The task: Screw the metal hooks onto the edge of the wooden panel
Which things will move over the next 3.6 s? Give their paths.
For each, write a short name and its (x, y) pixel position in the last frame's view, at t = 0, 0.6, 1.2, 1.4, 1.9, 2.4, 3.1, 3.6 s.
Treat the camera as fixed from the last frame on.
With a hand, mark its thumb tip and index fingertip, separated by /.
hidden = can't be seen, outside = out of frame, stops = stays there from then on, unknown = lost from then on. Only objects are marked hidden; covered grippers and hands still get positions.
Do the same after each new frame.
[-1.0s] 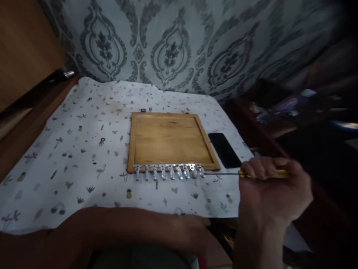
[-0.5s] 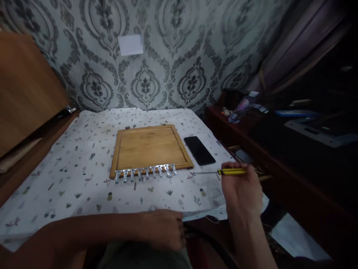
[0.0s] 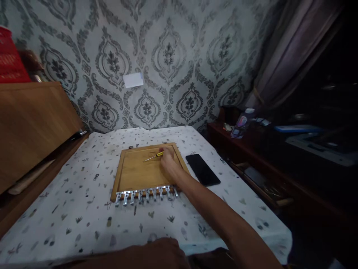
black smartphone: (202, 170) (200, 168) (201, 170) (203, 166) (198, 166) (136, 181) (135, 194) (138, 194)
left hand: outside outside outside outside (167, 189)/(173, 187) (119, 165)/(133, 161) (136, 181)/(131, 169) (145, 198)/(127, 172)
right hand: (160, 140)/(161, 139) (199, 170)/(203, 162) (200, 180)/(207, 167) (205, 172)/(211, 163) (204, 179)/(205, 171) (136, 198)/(148, 177) (147, 191)/(133, 188) (150, 196)/(136, 189)

